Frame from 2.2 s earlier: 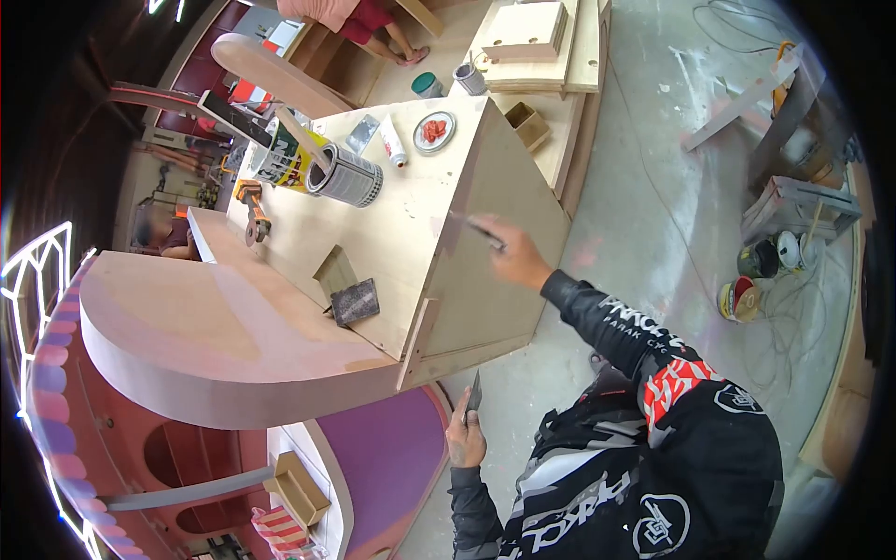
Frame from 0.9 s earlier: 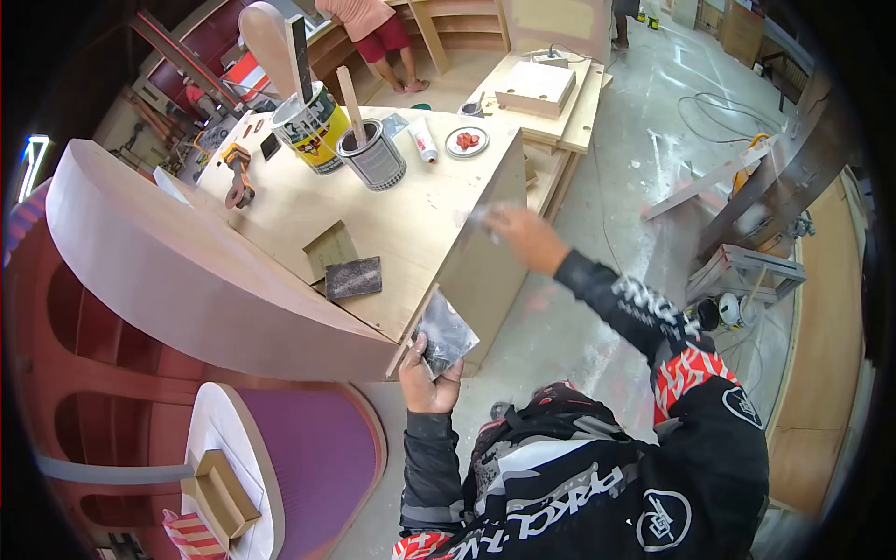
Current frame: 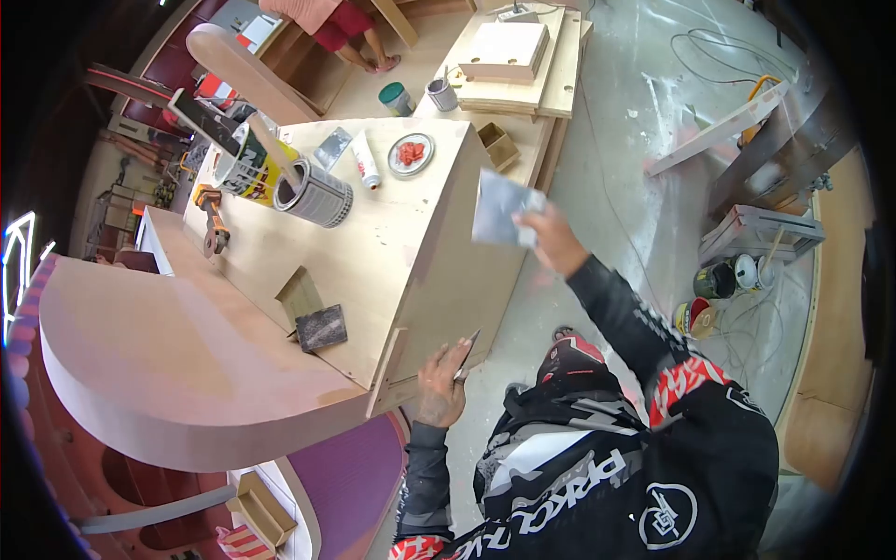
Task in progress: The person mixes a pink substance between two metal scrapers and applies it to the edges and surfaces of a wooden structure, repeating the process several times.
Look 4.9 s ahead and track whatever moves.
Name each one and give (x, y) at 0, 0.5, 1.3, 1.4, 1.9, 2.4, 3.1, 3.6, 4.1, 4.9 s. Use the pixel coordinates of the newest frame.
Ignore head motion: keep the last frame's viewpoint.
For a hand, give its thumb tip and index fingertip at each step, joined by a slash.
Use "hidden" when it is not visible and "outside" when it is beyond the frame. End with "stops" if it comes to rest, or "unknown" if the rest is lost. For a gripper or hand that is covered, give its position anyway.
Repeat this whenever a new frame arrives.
metal scraper: (466, 356) (469, 355) (424, 374) (431, 371) (437, 347) (414, 371) (441, 398) (435, 371) (461, 387) (419, 429)
metal scraper: (505, 210) (453, 225) (425, 292) (438, 320) (479, 161) (489, 261) (424, 285) (512, 333) (475, 278) (411, 291)
left hand: (461, 375)/(467, 344) (470, 366)/(460, 353) (405, 389)/(407, 373) (411, 383)/(415, 369) (413, 357)/(418, 344) (391, 382)/(394, 360) (423, 411)/(425, 398) (412, 384)/(421, 366) (465, 411)/(461, 380) (413, 441)/(412, 425)
right hand: (520, 218)/(508, 198) (466, 239)/(456, 206) (437, 312)/(419, 278) (461, 330)/(429, 303) (488, 189)/(466, 170) (507, 267)/(475, 258) (438, 309)/(417, 280) (536, 336)/(504, 335) (493, 288)/(477, 272) (423, 304)/(417, 275)

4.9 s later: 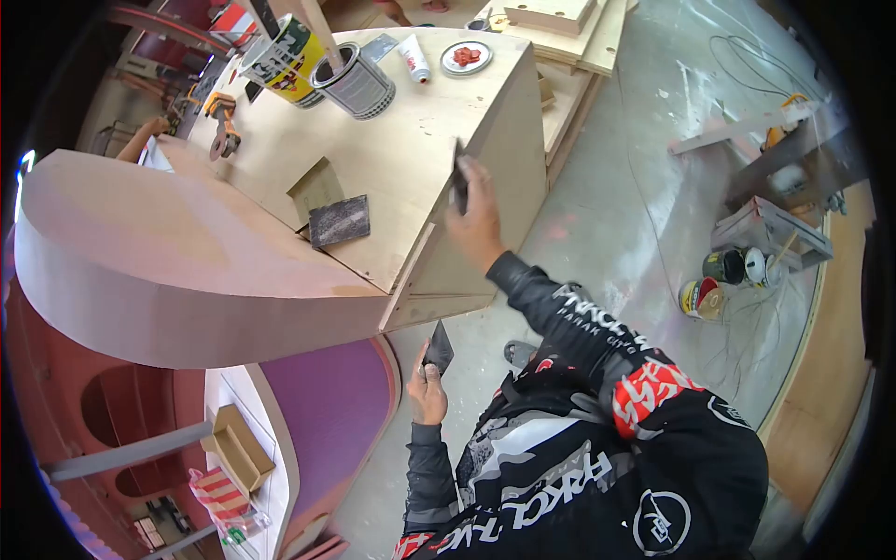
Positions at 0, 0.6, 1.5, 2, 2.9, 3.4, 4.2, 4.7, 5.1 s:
metal scraper: (438, 350) (431, 360) (445, 344) (432, 364) (441, 338) (417, 332) (434, 351) (480, 290) (490, 307)
metal scraper: (459, 178) (453, 199) (509, 204) (473, 218) (490, 164) (477, 325) (435, 333) (533, 278) (552, 70)
left hand: (432, 361)/(428, 346) (404, 364)/(415, 351) (441, 362)/(448, 332) (428, 375)/(427, 357) (422, 345)/(432, 335) (395, 337)/(406, 327) (409, 352)/(421, 339) (482, 325)/(491, 293) (489, 319)/(482, 304)
right hand: (470, 195)/(470, 159) (458, 219)/(456, 181) (526, 228)/(516, 211) (476, 229)/(472, 194) (486, 197)/(485, 161) (516, 334)/(468, 328) (467, 360)/(431, 340) (565, 259)/(543, 247) (559, 85)/(553, 64)

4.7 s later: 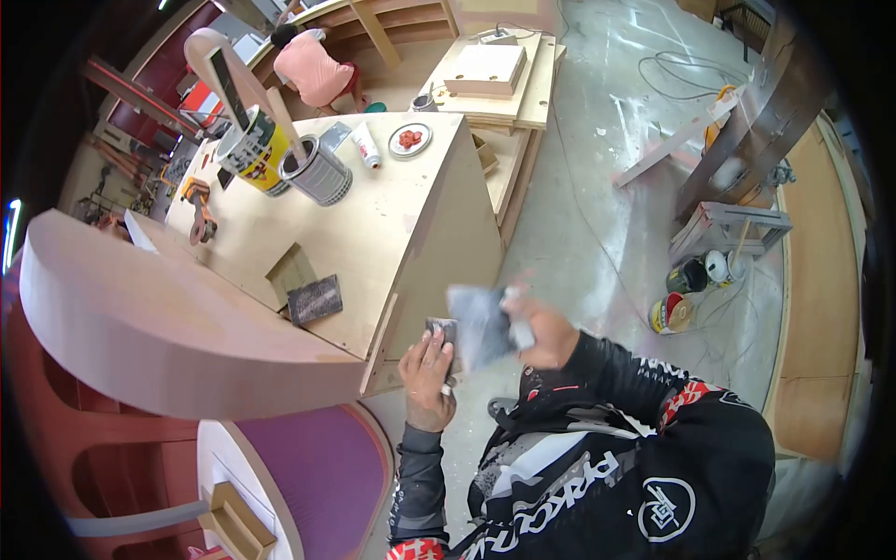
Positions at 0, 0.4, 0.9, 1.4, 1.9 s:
metal scraper: (442, 343) (458, 360) (469, 326) (462, 320) (480, 273)
metal scraper: (486, 325) (484, 139) (485, 139) (460, 149) (522, 244)
left hand: (449, 374)/(451, 343) (458, 371)/(450, 360) (471, 334)/(456, 327) (460, 323)/(453, 327) (458, 283)/(466, 270)
right hand: (511, 303)/(490, 297) (492, 151)/(484, 133) (486, 153)/(480, 128) (464, 166)/(463, 134) (554, 257)/(520, 243)

